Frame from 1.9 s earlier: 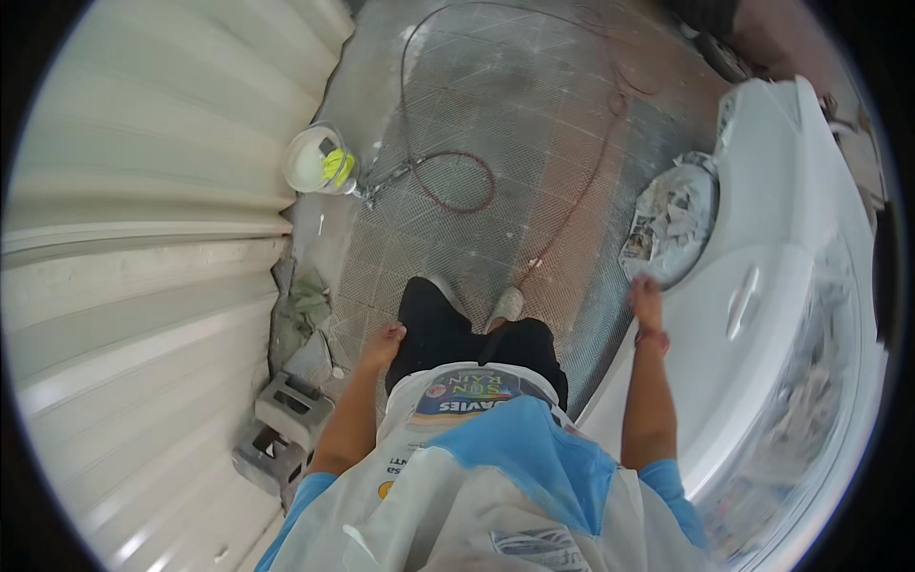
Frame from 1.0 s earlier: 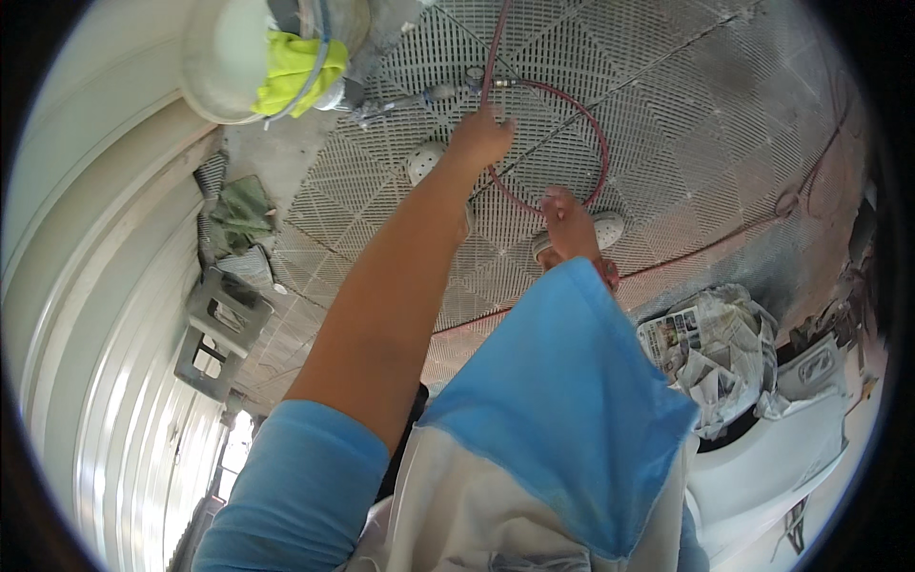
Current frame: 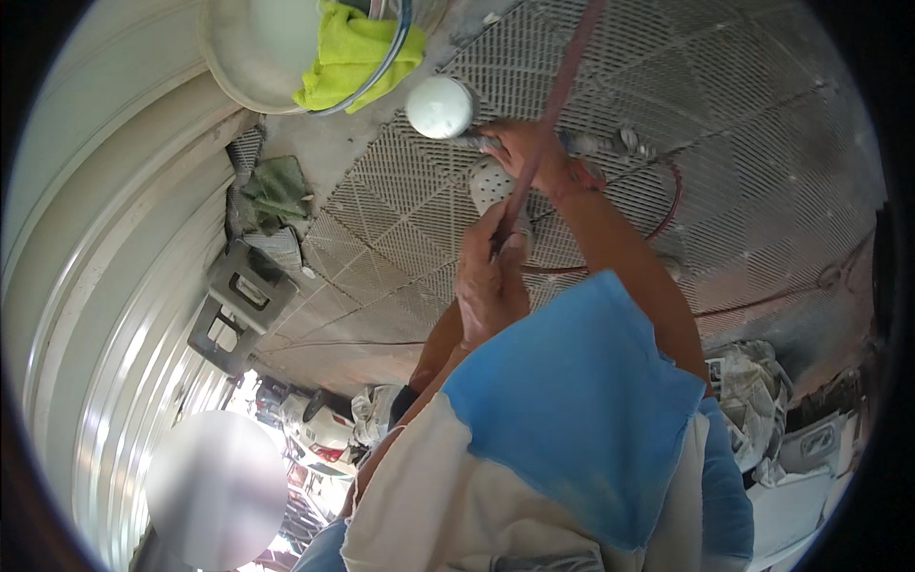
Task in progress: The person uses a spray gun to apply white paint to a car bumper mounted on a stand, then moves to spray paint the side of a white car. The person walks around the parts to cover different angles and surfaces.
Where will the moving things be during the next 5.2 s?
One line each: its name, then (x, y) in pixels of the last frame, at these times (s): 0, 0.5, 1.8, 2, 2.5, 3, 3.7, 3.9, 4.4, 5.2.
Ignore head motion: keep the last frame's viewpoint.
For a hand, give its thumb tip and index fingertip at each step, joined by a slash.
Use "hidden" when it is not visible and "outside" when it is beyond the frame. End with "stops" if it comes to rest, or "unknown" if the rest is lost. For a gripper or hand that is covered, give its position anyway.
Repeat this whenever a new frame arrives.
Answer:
red air hose: (515, 207) (551, 346) hidden hidden hidden hidden hidden hidden hidden hidden
left hand: (516, 244)/(504, 208) (563, 326)/(531, 286) unknown
right hand: (488, 152)/(487, 135) (833, 397)/(841, 374) unknown

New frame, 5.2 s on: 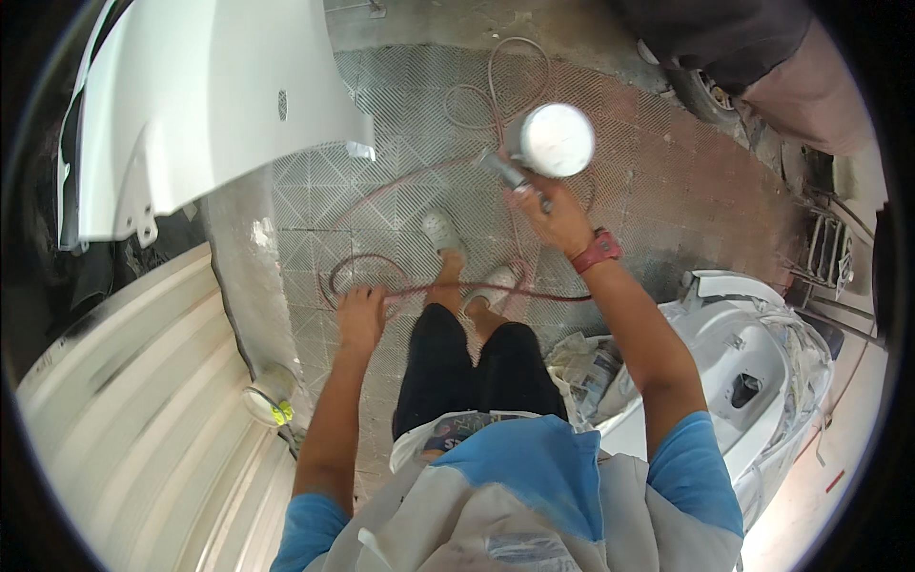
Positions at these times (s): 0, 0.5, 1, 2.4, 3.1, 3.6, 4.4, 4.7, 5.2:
spray gun with white-lidded cup: (526, 164) (421, 153) (431, 145) (443, 106) (469, 51) outside outside (351, 47) hidden
red air hose: (429, 287) (441, 272) (486, 240) (501, 222) (585, 172) (531, 90) (575, 185) (588, 217) (584, 98)
left hand: (384, 300)/(384, 289) (420, 288)/(420, 282) (463, 265)/(459, 261) (499, 231)/(496, 229) (603, 216)/(598, 219) (556, 126)/(547, 132) (583, 234)/(576, 235) (589, 269)/(581, 267) (583, 145)/(573, 145)
right hand: (517, 191)/(509, 172) (425, 167)/(430, 167) (443, 154)/(436, 155) (460, 111)/(452, 115) (495, 56)/(478, 66) outside outside/(403, 0) (383, 52)/(373, 75) unknown

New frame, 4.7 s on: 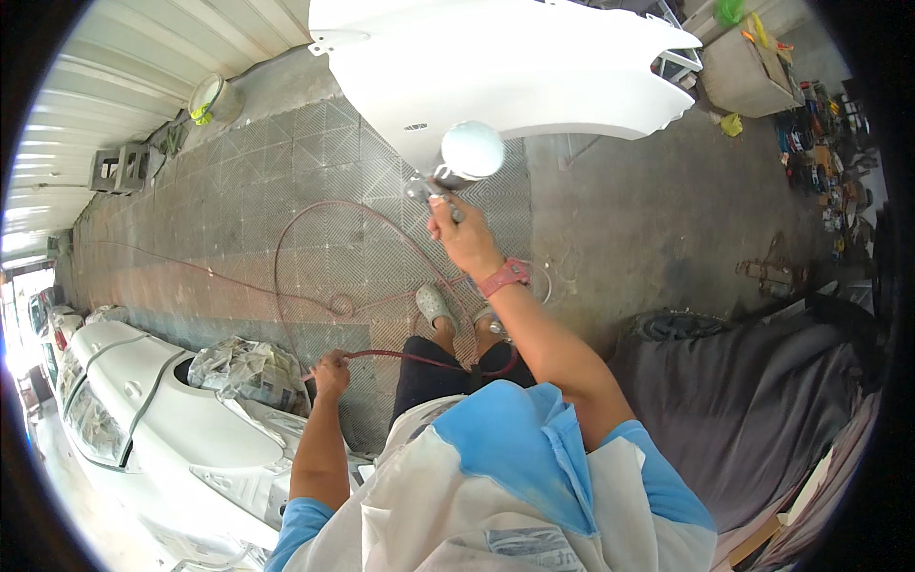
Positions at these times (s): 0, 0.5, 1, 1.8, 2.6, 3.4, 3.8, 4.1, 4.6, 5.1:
spray gun with white-lidded cup: (449, 174) (686, 187) (699, 165) (608, 121) (649, 98) (610, 30) (764, 75) (784, 64) outside outside
red air hose: (386, 353) (472, 338) (447, 330) (443, 343) (447, 330) (439, 334) (488, 312) (508, 302) (464, 317) (437, 327)
left hand: (347, 360)/(348, 354) (433, 340)/(433, 333) (399, 339)/(398, 334) (400, 353)/(400, 346) (399, 338)/(397, 332) (392, 339)/(394, 332) (435, 315)/(436, 306) (453, 309)/(454, 302) (419, 324)/(421, 316) (389, 345)/(391, 335)
right hand: (438, 199)/(433, 190) (684, 193)/(661, 206) (697, 169)/(670, 182) (597, 136)/(579, 174) (641, 106)/(613, 135) (611, 36)/(585, 79) (765, 72)/(739, 87) (773, 49)/(759, 71) outside/(593, 44) outside

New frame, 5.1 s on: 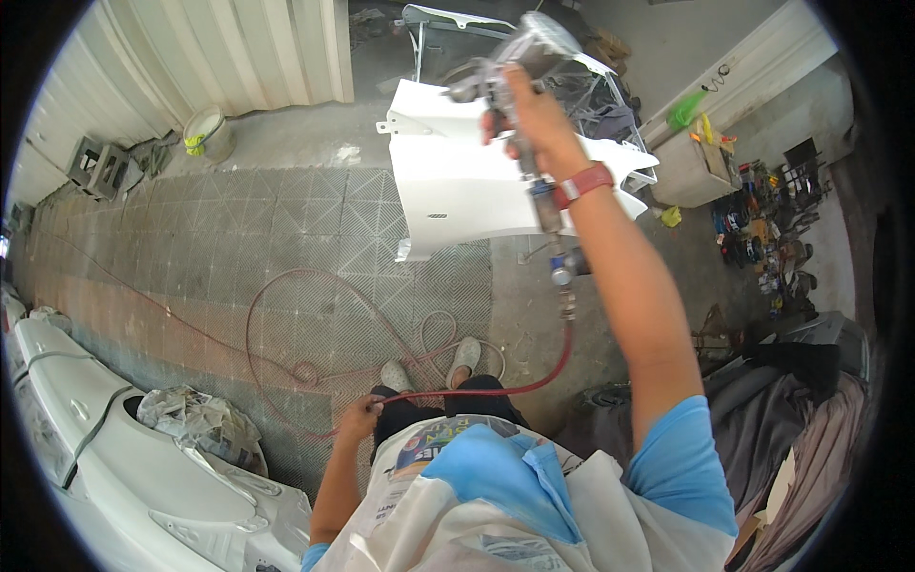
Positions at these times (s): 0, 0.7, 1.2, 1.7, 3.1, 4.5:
spray gun with white-lidded cup: (508, 71) (550, 42) (484, 22) (669, 120) (696, 111) (612, 42)
red air hose: (426, 393) (447, 384) (444, 378) (497, 380) (535, 324) (661, 183)
left hand: (381, 407)/(381, 399) (407, 391)/(409, 384) (403, 394)/(403, 387) (452, 380)/(453, 373) (490, 341)/(488, 330) (565, 222)/(564, 215)
right hand: (511, 68)/(488, 103) (534, 24)/(534, 59) outside/(442, 7) (663, 101)/(654, 125) (688, 102)/(676, 120) (602, 44)/(601, 57)

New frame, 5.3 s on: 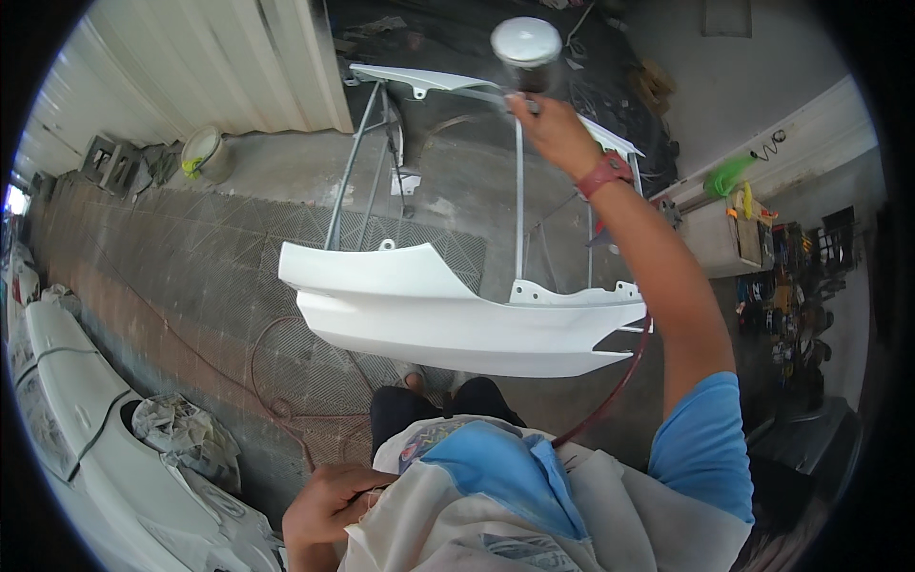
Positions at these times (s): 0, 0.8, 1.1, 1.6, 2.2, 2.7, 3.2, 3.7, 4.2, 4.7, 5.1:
spray gun with white-lidded cup: (522, 79) (486, 58) (649, 119) (716, 219) (748, 276) (718, 220) (703, 247) (515, 147) (650, 234) (736, 288) (745, 410)
red air hose: (586, 423) (567, 430) (614, 438) (581, 447) (602, 445) (652, 379) (673, 360) (678, 367) (680, 334) (691, 336) (759, 383)
left hand: (382, 497)/(395, 480) (338, 483)/(351, 473) (434, 476)/(440, 462) (557, 462)/(549, 455) (579, 463)/(567, 463) (641, 406)/(642, 407) (670, 390)/(669, 390) (696, 392)/(694, 391) (692, 366)/(692, 366) (689, 360)/(681, 363) (694, 392)/(682, 391)
right hand: (512, 98)/(523, 109) (471, 80)/(490, 95) (633, 127)/(632, 144) (713, 224)/(699, 233) (753, 282)/(730, 286) (728, 227)/(706, 235) (716, 256)/(696, 264) (524, 162)/(514, 194) (671, 247)/(641, 248) (743, 300)/(723, 299) (752, 408)/(741, 413)

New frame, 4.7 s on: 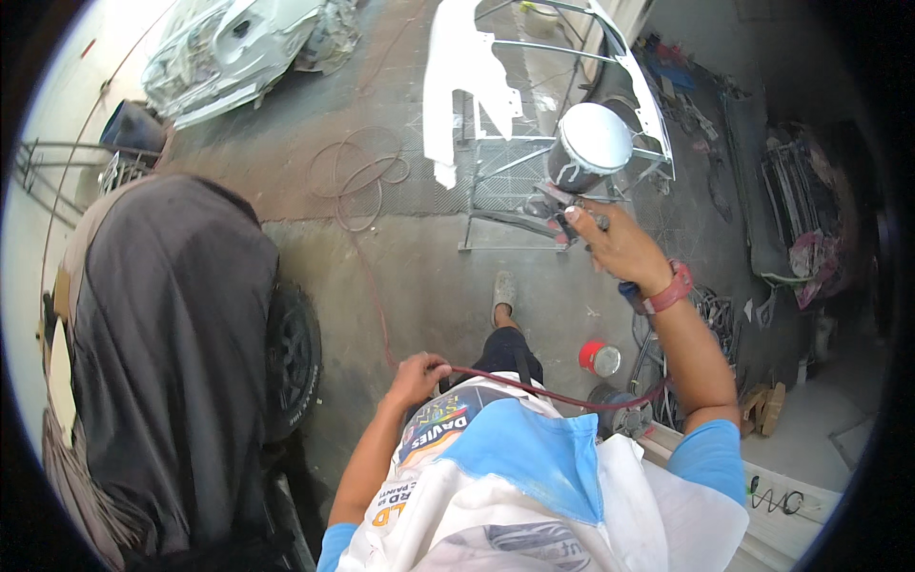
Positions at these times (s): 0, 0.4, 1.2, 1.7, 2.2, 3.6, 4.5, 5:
spray gun with white-lidded cup: (575, 179) (340, 293) (236, 233) (355, 227) (374, 309) (445, 156) (410, 150) (379, 167)
red air hose: (486, 375) (392, 402) (413, 240) (331, 229) (315, 230) (295, 177) (288, 188) (281, 188)
left hand: (449, 370)/(444, 365) (396, 321)/(400, 314) (352, 254)/(364, 258) (382, 263)/(399, 278) (392, 298)/(411, 318) (323, 201)/(318, 206) (322, 210)/(321, 216) (308, 196)/(310, 205)
right hand: (564, 211)/(552, 197) (339, 342)/(336, 307) (248, 257)/(254, 246) (326, 253)/(343, 230) (347, 322)/(369, 310) (417, 152)/(450, 148) (379, 161)/(402, 148) (348, 181)/(369, 177)

